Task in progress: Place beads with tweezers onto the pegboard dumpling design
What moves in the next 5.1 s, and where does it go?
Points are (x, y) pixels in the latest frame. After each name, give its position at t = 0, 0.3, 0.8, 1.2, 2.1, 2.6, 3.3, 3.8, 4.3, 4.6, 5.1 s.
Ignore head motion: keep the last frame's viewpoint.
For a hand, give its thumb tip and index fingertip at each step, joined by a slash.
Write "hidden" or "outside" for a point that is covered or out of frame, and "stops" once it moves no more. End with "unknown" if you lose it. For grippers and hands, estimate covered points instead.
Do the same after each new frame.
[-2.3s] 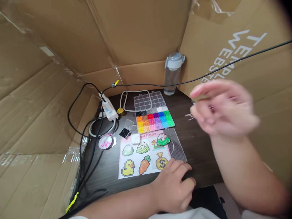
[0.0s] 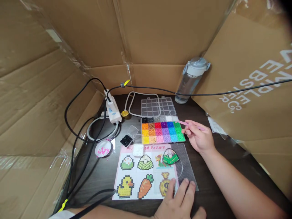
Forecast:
pink tweezers: (191, 125) (189, 116) (188, 121) (174, 144) (180, 143) (179, 140) (177, 145) (180, 142) (178, 144) (169, 142) (160, 146)
clear pegboard with bead dumpling design: (175, 166) (175, 166) (175, 166) (175, 172) (167, 176) (166, 174) (168, 176) (170, 176) (166, 177) (154, 173) (154, 173)
left hand: (200, 209)/(202, 204) (201, 208)/(202, 202) (201, 217)/(204, 205) outside/(202, 210) outside outside/(183, 202) outside/(174, 191) outside/(175, 194) outside/(206, 215) outside/(203, 207) outside/(201, 207)
right hand: (188, 123)/(186, 121) (186, 114)/(184, 113) (182, 119)/(180, 117) (165, 145)/(160, 142) (172, 144)/(170, 142) (172, 140)/(169, 140) (172, 143)/(169, 142) (176, 141)/(173, 139) (172, 143)/(168, 142) (161, 143)/(157, 141) (150, 146)/(145, 145)

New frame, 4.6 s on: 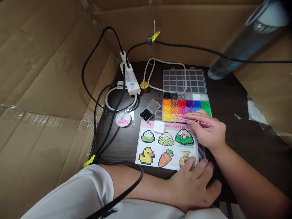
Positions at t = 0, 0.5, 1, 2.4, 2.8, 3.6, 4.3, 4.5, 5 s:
pink tweezers: (197, 120) (183, 122) (186, 121) (173, 131) (172, 131) (172, 130) (173, 130) (185, 129) (210, 137)
left hand: (214, 192)/(218, 180) (208, 188)/(215, 180) (209, 187)/(214, 178) (209, 186)/(216, 175) (209, 185)/(215, 175) (208, 184)/(214, 173) (209, 187)/(216, 175) (210, 187)/(215, 174) (211, 194)/(212, 176)
right hand: (187, 121)/(184, 118) (175, 122)/(171, 120) (179, 121)/(177, 117) (165, 131)/(161, 129) (165, 131)/(159, 129) (165, 130)/(159, 129) (166, 130)/(161, 129) (178, 127)/(174, 126) (201, 135)/(198, 134)

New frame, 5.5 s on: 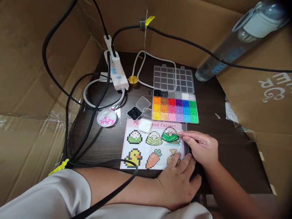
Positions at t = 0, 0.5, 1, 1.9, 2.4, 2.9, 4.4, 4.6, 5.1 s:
pink tweezers: (192, 137) (191, 138) (194, 137) (159, 133) (159, 132) (163, 131) (191, 140) stops
right hand: (184, 136)/(180, 136) (183, 136)/(180, 135) (188, 135)/(185, 132) (154, 132)/(150, 131) (153, 132)/(150, 132) (158, 131)/(155, 129) (183, 136)/(181, 135) stops

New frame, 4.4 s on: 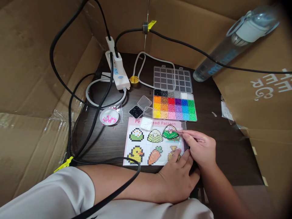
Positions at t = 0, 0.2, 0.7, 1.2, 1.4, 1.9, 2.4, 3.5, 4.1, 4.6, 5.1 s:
pink tweezers: (191, 136) (191, 137) (191, 135) (195, 132) (194, 134) (198, 134) (202, 137) (191, 121) (167, 126) (165, 126) (164, 126)
left hand: (196, 186)/(200, 167) (196, 184)/(200, 167) (197, 184)/(200, 166) (196, 189)/(199, 169) (194, 191)/(199, 172) (187, 161)/(186, 147) (146, 142)/(143, 129) (138, 101)/(136, 106) (130, 101)/(127, 118) (127, 101)/(125, 120) (126, 101)/(125, 120)
right hand: (183, 133)/(181, 132) (183, 133)/(181, 132) (183, 133)/(181, 132) (190, 131)/(188, 129) (190, 131)/(187, 130) (196, 132)/(190, 129) (196, 133)/(189, 131) (185, 122)/(180, 120) (160, 126)/(157, 125) stops

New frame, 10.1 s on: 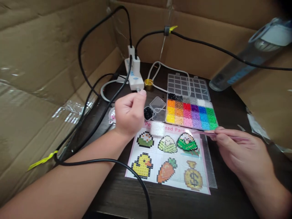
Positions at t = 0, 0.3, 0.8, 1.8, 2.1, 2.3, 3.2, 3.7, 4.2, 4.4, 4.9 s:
pink tweezers: (221, 136) (198, 129) (180, 136) (178, 134) (181, 132) (177, 132) (192, 128) (186, 130) (181, 136) stops
left hand: (144, 91)/(137, 113) (149, 97)/(135, 119) (150, 97)/(134, 117) (151, 98)/(137, 118) (152, 99)/(137, 119) (152, 99)/(137, 118) (153, 99)/(137, 119) (154, 98)/(137, 119) (158, 101)/(138, 121) stops
right hand: (217, 133)/(220, 129) (186, 130)/(186, 127) (173, 135)/(172, 133) (172, 134)/(172, 132) (174, 131)/(172, 128) (171, 131)/(169, 128) (184, 127)/(184, 125) (182, 132)/(179, 129) (174, 136)/(169, 133) stops

